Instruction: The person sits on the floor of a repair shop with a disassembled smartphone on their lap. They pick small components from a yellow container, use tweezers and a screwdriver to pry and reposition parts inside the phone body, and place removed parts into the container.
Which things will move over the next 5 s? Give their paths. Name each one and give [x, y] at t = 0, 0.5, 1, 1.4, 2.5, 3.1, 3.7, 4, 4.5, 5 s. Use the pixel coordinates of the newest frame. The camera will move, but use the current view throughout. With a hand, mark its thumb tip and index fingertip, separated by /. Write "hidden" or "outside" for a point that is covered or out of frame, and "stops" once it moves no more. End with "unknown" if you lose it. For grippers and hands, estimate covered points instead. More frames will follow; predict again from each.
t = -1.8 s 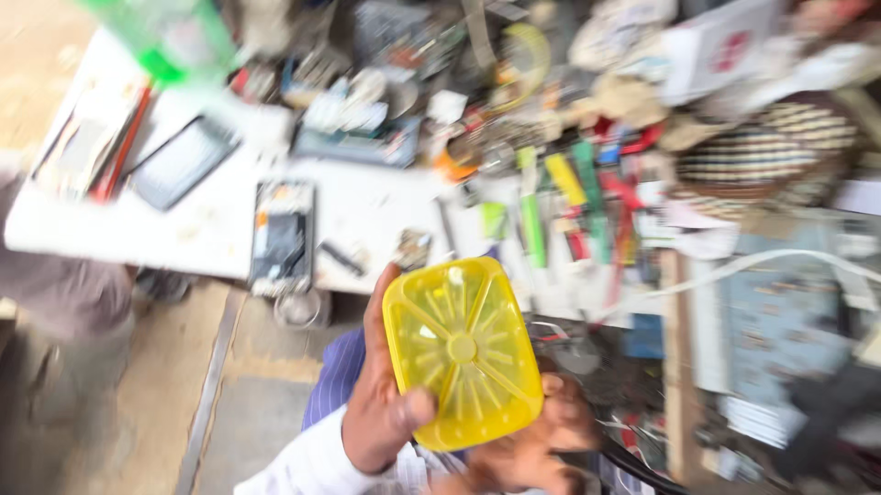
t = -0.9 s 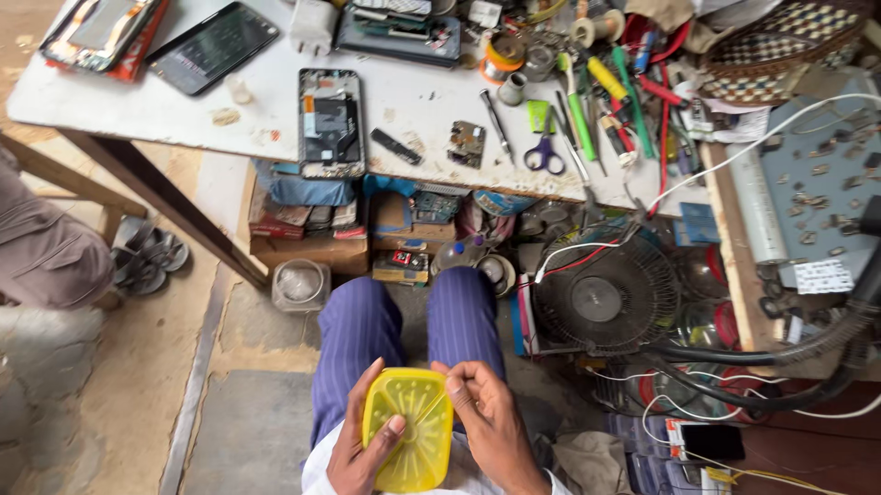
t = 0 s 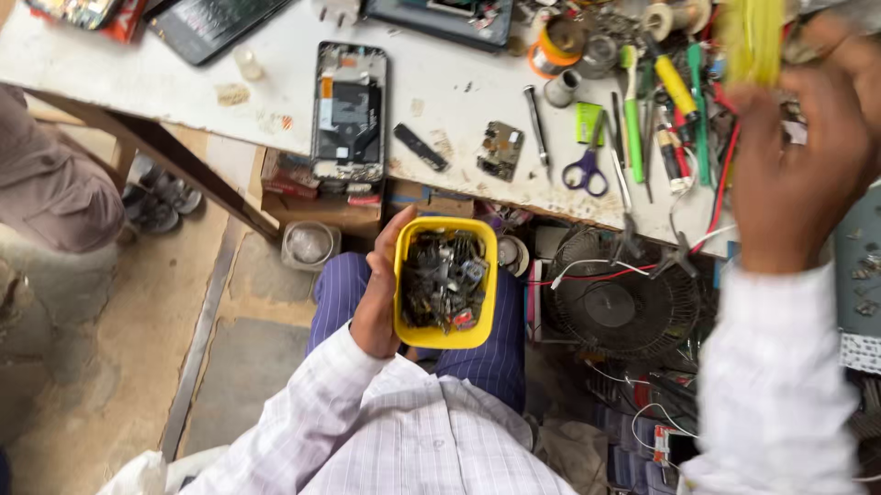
yellow plastic parts container: [445, 282] [429, 279] [423, 292] [419, 294] [312, 262] [175, 87] [195, 75] stops
translucent yellow lid: [754, 41] [699, 61] stops
thin antenna wire: hidden hidden hidden hidden [495, 191] [469, 218] [442, 237] [429, 246] [408, 260] [406, 285]
left hand: [367, 257]/[411, 210] [353, 259]/[405, 215] [347, 270]/[407, 226] [344, 271]/[403, 224] [248, 244]/[268, 186] [118, 80]/[86, 61] [283, 133]/[245, 154] [335, 140]/[283, 147] [408, 278]/[404, 261] [402, 293]/[404, 287]
right hand: [740, 112]/[750, 111] [647, 140]/[660, 108] [423, 295]/[416, 274] [421, 285]/[423, 272] [525, 207]/[511, 201] [498, 232]/[486, 224] [461, 199]/[455, 188] [452, 195]/[446, 186] [439, 243]/[426, 236] [460, 244]/[452, 237]

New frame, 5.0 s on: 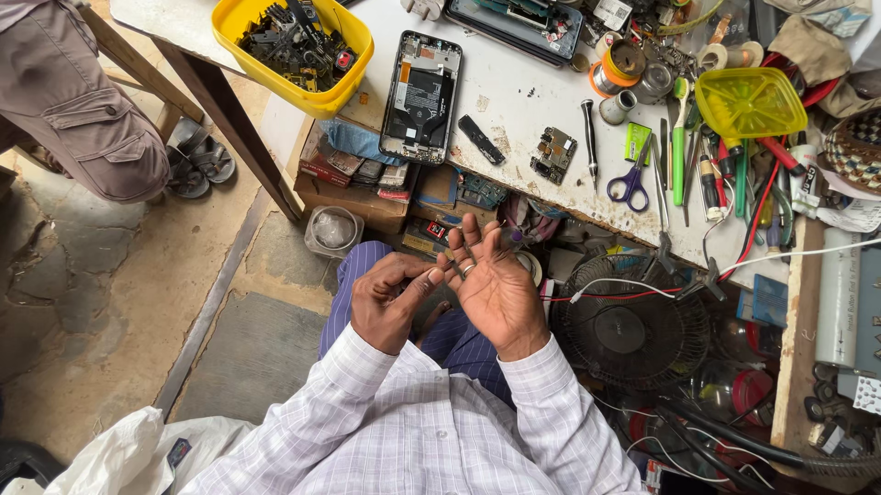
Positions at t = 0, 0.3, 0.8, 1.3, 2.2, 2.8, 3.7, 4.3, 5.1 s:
opened smartphone body with exposed battery: [421, 98] [421, 98] [421, 98] [421, 98] [425, 97] [427, 99] [428, 136] [422, 268] [406, 260]
small phone circuit board: [553, 154] [553, 154] [553, 154] [553, 154] [553, 154] [553, 154] [543, 156] [418, 245] [408, 238]
thin antenna wire: [443, 269] [448, 272] [461, 245] [458, 247] [514, 118] [511, 109] stops
left hand: [437, 278]/[439, 273] [448, 294]/[434, 256] [457, 256]/[467, 248] [450, 265]/[451, 267] [401, 115]/[348, 115] [404, 117]/[351, 119] [420, 158]/[364, 127] [434, 293]/[412, 250] [439, 301]/[410, 248]
right hand: [501, 239]/[493, 232] [509, 232]/[501, 228] [479, 249]/[476, 237] [531, 217]/[523, 209] [498, 85]/[501, 76] [561, 186]/[580, 119] [534, 192]/[586, 128] [413, 284]/[456, 213] [390, 273]/[432, 212]

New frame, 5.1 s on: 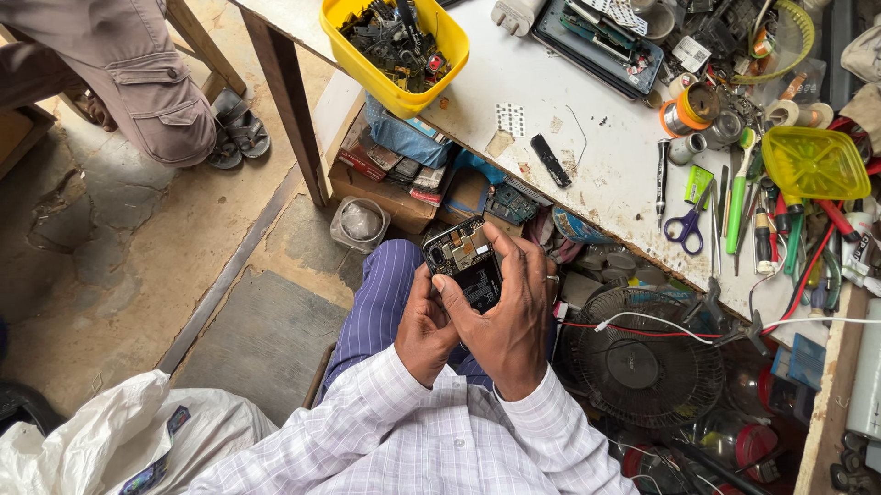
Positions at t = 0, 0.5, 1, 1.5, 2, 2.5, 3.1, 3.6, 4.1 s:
opened smartphone body with exposed battery: [465, 271] [462, 299] [459, 329] [462, 331] [469, 335] stops
small phone circuit board: [460, 247] [458, 260] [455, 287] [460, 290] [466, 294] stops
metal tweezers: [716, 231] [716, 231] [716, 231] [637, 277] [566, 318] [554, 328] [555, 325] [562, 321] [562, 323]
left hand: [477, 313]/[455, 257] [464, 337]/[450, 263] [455, 339]/[424, 257] [456, 328]/[431, 266] [454, 319]/[440, 267] [445, 315]/[437, 264] [466, 313]/[444, 264] stops
right hand: [440, 280]/[491, 226] [432, 293]/[492, 231] [704, 247]/[732, 222] [741, 246]/[764, 230] [540, 323]/[544, 313] [522, 328]/[532, 318] [528, 326]/[538, 314] [531, 321]/[543, 310] [533, 323]/[546, 312]

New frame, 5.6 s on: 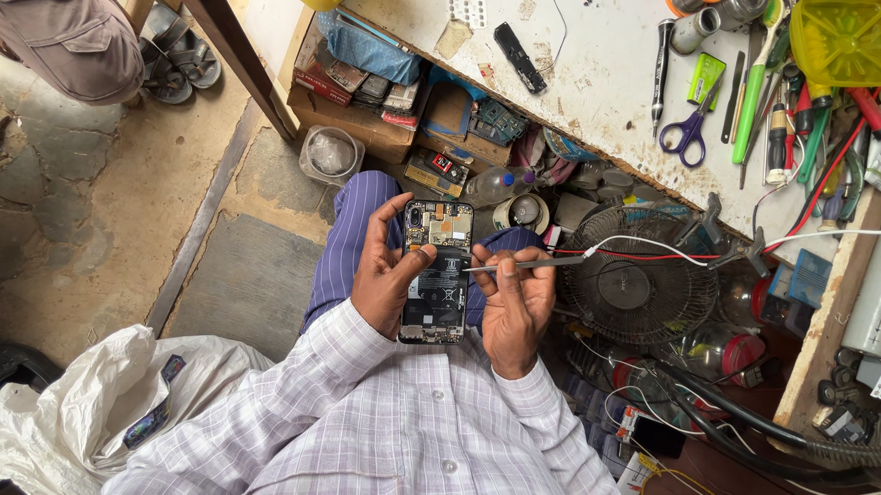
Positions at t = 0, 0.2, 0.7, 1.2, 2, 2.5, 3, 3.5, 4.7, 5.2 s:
small phone circuit board: [439, 223] [439, 221] [445, 220] [448, 220] [446, 217] [447, 217] [448, 219] [447, 217] [456, 232] [453, 248]
metal tweezers: [524, 264] [533, 270] [508, 288] [500, 304] [493, 301] [491, 299] [489, 304] [508, 273] [536, 246] [513, 249]
left hand: [431, 251]/[408, 195] [425, 251]/[408, 194] [422, 265]/[413, 192] [423, 263]/[415, 192] [425, 268]/[411, 193] [423, 270]/[410, 192] [423, 270]/[412, 193] [420, 265]/[412, 190] [423, 262]/[426, 204] [437, 267]/[427, 214]
right hand: [508, 265]/[517, 254] [520, 270]/[530, 258] [474, 277]/[492, 274] [475, 285]/[489, 286] [466, 287]/[479, 289] [465, 286]/[480, 285] [462, 289]/[476, 294] [486, 274]/[508, 265] [509, 257]/[506, 235] [479, 256]/[482, 230]

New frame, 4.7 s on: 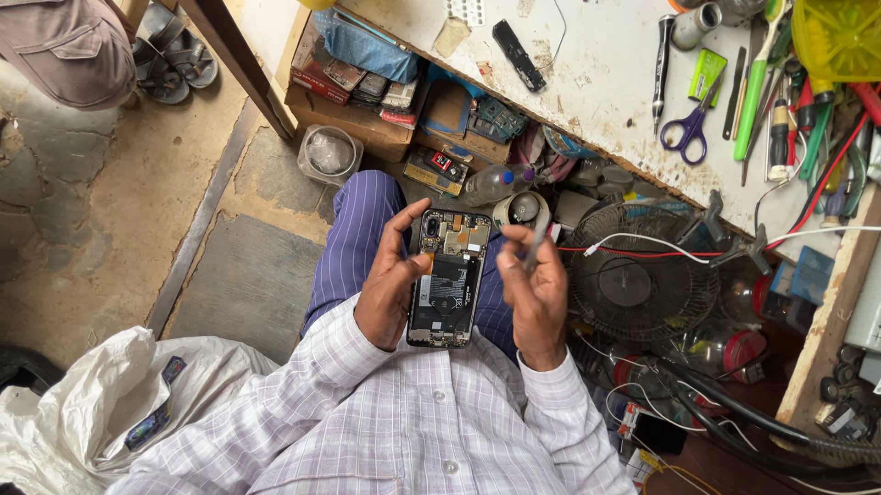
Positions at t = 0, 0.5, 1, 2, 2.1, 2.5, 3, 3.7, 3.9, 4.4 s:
opened smartphone body with exposed battery: [449, 278] [442, 287] [442, 294] stops
small phone circuit board: [456, 232] [452, 248] [452, 255] [452, 257] [450, 256] [450, 255] [447, 257] [455, 261] [455, 263] [446, 256]
metal tweezers: [535, 245] [513, 248] [512, 254] [500, 246] [497, 245] [491, 240] [484, 234] [488, 235] [488, 236] [499, 246]
left hand: [423, 262]/[425, 204] [436, 267]/[426, 214] [439, 266]/[439, 228] [425, 260]/[436, 230] [423, 257]/[435, 229] [429, 257]/[440, 234] [438, 269]/[442, 237] [448, 279]/[449, 240] [449, 282]/[449, 242] [434, 266]/[437, 240]
right hand: [508, 256]/[506, 234] [479, 256]/[481, 229] [472, 259]/[476, 246] [476, 256]/[475, 250] [472, 254]/[473, 248] [463, 251]/[467, 245] [456, 244]/[459, 243] [466, 253]/[468, 248] [465, 254]/[465, 247] [468, 260]/[470, 253]

